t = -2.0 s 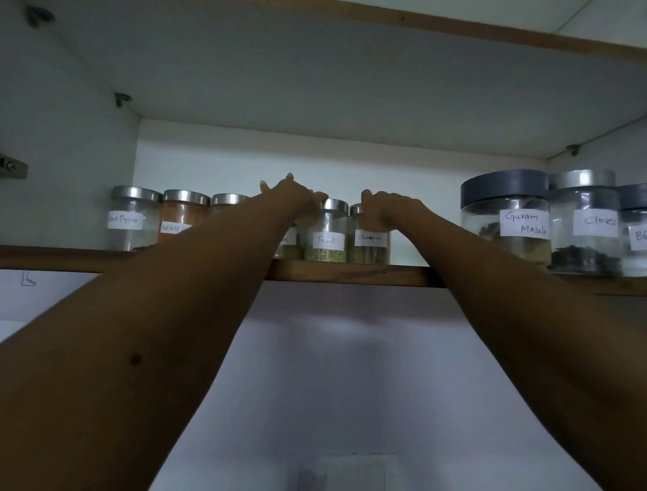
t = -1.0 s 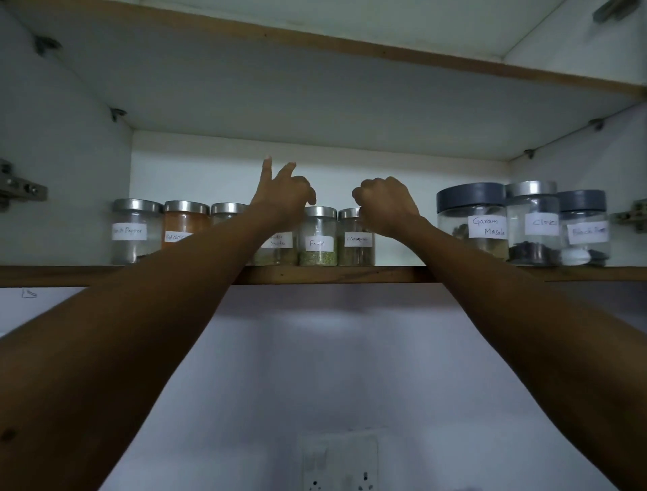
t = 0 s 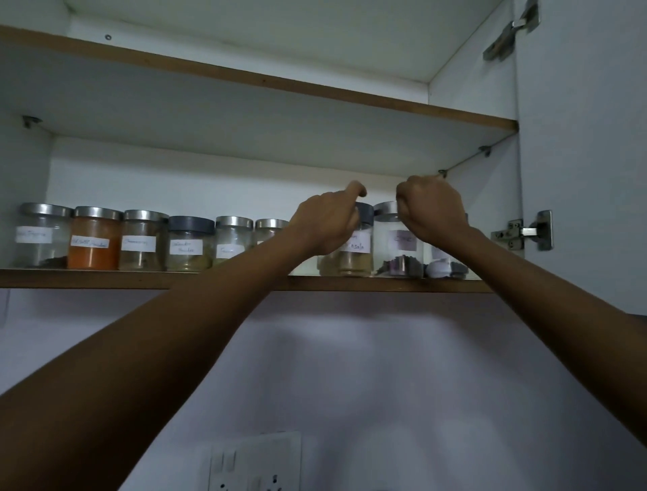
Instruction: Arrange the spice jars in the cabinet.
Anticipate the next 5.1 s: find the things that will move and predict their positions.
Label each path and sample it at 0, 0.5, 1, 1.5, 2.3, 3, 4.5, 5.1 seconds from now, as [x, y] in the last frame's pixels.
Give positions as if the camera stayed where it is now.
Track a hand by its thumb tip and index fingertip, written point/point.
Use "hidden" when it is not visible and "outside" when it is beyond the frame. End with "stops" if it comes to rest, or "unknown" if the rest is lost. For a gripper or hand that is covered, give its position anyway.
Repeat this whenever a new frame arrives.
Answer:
garam masala jar with grey lid: [347, 243] [345, 241] [329, 245] [315, 248] stops
cloves jar with silver lid: [398, 241] [396, 242] [375, 245] [356, 248] [345, 248] stops
black pepper jar with grey lid: [445, 255] [445, 255] [445, 255] [445, 255] [445, 255] [445, 255] [383, 251] [378, 253]
left hand: [355, 203]/[361, 192] [341, 204]/[358, 203] [327, 212]/[340, 209] [318, 224]/[323, 220] [307, 234]/[314, 221] [357, 248]/[356, 240] [381, 287]/[359, 262] [381, 286]/[360, 262]
right hand: [410, 196]/[412, 206] [409, 208]/[401, 209] [384, 218]/[383, 216] [349, 222]/[356, 221] [363, 231]/[355, 233] [386, 217]/[384, 216] [386, 260]/[390, 230] [388, 256]/[385, 238]

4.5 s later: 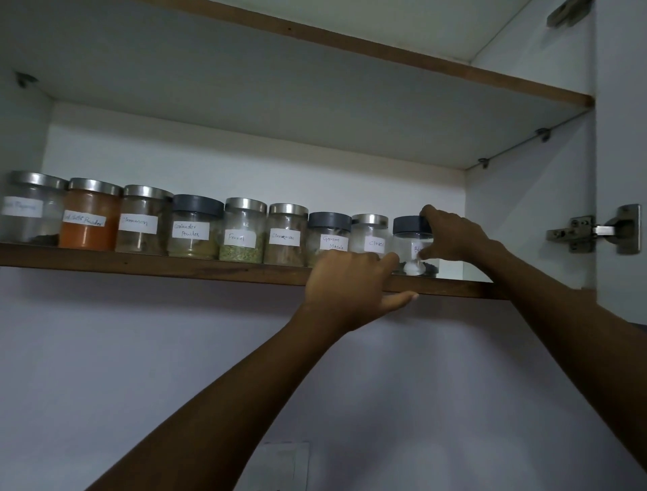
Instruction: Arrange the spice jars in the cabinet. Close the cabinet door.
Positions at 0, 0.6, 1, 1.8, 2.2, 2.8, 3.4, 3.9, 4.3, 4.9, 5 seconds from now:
wooden cabinet door: [623, 157] [623, 157] [623, 157] [623, 157] [623, 157] outside outside outside outside [607, 18] [586, 24]
left hand: [421, 287]/[392, 256] [420, 287]/[392, 256] [419, 287]/[385, 259] [569, 243]/[557, 241] unknown
right hand: [417, 257]/[423, 223] [417, 253]/[414, 233] [426, 236]/[422, 217] outside unknown

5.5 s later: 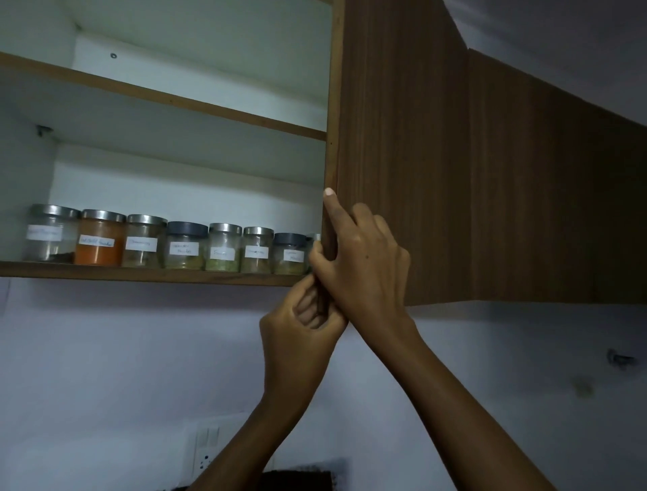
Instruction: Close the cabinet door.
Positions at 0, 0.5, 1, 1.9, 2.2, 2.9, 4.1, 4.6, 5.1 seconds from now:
wooden cabinet door: [402, 147] [365, 163] [348, 170] [356, 149] stops
left hand: [344, 310]/[321, 265] [288, 297]/[276, 279] [262, 292]/[260, 288] [204, 287]/[208, 271] [1, 247]/[23, 214] unknown
right hand: [321, 241]/[333, 191] [275, 250]/[284, 206] [264, 261]/[285, 232] [227, 286]/[235, 265] [154, 285]/[162, 261] outside unknown

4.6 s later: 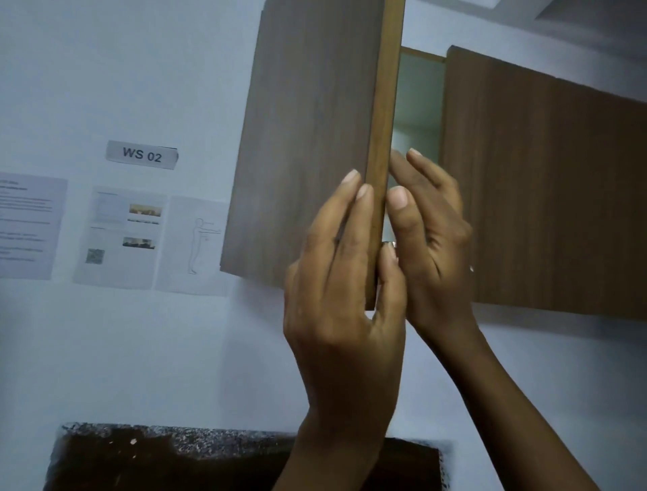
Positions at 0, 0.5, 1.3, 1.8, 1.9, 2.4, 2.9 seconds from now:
wooden cabinet door: [318, 137] [352, 170] [344, 188] [339, 194] [339, 195] [339, 199] [349, 197]
left hand: [381, 241]/[365, 189] [467, 274]/[448, 231] [459, 294]/[453, 259] [446, 292]/[437, 264] [444, 293]/[435, 263] [434, 304]/[422, 272] [414, 319]/[420, 284]
right hand: [401, 188]/[388, 144] [472, 237]/[475, 207] [464, 275]/[470, 256] [441, 276]/[452, 253] [442, 279]/[448, 254] [423, 288]/[435, 264] [416, 312]/[425, 285]

